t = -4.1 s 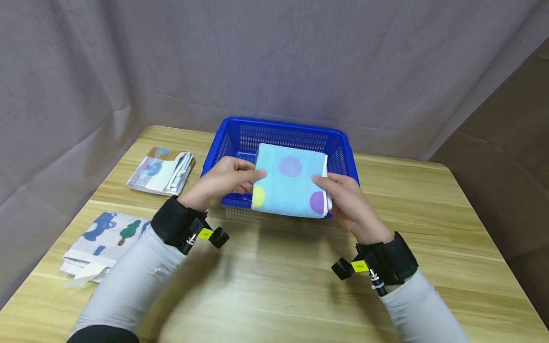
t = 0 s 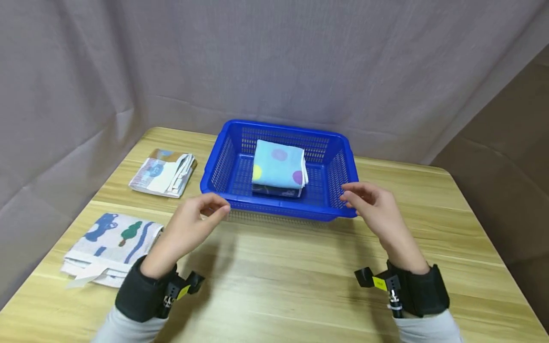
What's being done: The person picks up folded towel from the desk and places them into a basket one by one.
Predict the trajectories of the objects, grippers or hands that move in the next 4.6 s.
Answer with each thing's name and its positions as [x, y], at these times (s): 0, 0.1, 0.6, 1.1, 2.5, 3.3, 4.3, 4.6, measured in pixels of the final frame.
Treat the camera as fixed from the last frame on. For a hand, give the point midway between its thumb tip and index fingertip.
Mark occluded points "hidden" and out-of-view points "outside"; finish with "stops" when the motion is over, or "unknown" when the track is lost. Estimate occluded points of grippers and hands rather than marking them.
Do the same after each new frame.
pink towel with tree and bear: [114, 247] [114, 247] [114, 247] [114, 247] [119, 245] [131, 247] [169, 261] [180, 262]
left hand: [240, 208] [243, 217] [250, 229] [232, 229] [106, 228] [118, 237] [158, 248] [168, 251]
right hand: [352, 188] [351, 196] [337, 204] [334, 207] stops

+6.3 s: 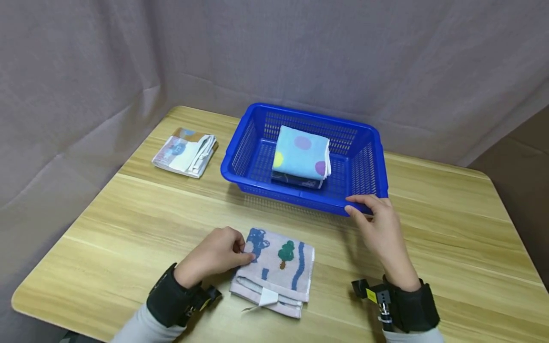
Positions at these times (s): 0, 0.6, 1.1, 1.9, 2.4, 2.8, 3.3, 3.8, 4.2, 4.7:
pink towel with tree and bear: [274, 270] [278, 271] [279, 271] [280, 271] [280, 271] [286, 267] [289, 265] [290, 265] [288, 271] [292, 263]
left hand: [257, 257] [258, 250] [262, 253] [263, 255] [260, 256] [265, 255] [272, 252] [271, 240] [270, 247] [271, 240]
right hand: [356, 203] [367, 200] [355, 256] [321, 268] [317, 274] [320, 261] [327, 255] [325, 259] [324, 264] [328, 257]

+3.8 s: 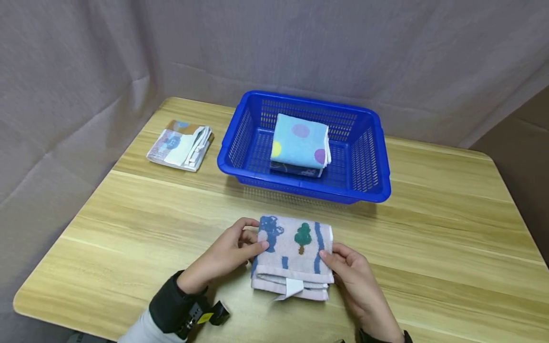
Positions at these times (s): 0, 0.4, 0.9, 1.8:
pink towel with tree and bear: [293, 256] [291, 262] [295, 255] [311, 186]
left hand: [272, 233] [272, 239] [273, 232] [287, 164]
right hand: [327, 249] [326, 255] [330, 247] [350, 184]

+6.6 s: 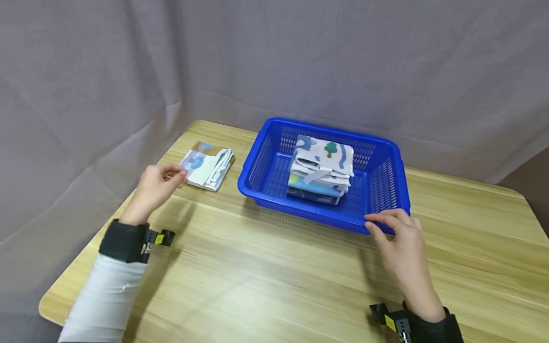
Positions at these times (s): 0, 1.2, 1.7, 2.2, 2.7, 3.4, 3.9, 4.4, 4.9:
white towel with brown and blue patches: [205, 166] [204, 166] [202, 185] [205, 210] [214, 229] [246, 255] [278, 277] [291, 286] [295, 288]
left hand: [198, 174] [201, 156] [198, 175] [202, 198] [208, 220] [238, 242] [268, 262] [282, 270] [283, 266]
right hand: [374, 220] [376, 221] [375, 220] [375, 220] [375, 220] [375, 220] [375, 219] [375, 219] [387, 219]

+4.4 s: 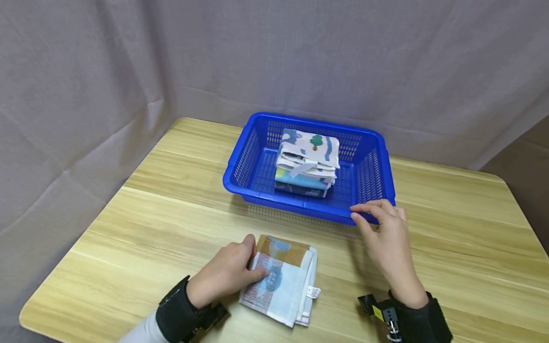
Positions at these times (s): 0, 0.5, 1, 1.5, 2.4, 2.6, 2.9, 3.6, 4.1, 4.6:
white towel with brown and blue patches: [280, 280] [284, 282] [284, 281] [283, 281] [288, 283] [292, 285] [292, 285] [294, 285] [301, 263] [303, 235]
left hand: [271, 265] [272, 262] [266, 261] [268, 262] [274, 265] [276, 268] [277, 268] [278, 269] [283, 245] [287, 220]
right hand: [361, 211] [372, 210] [357, 255] [319, 273] [321, 274] [323, 272] [323, 273] [327, 270] [337, 251] [338, 226]

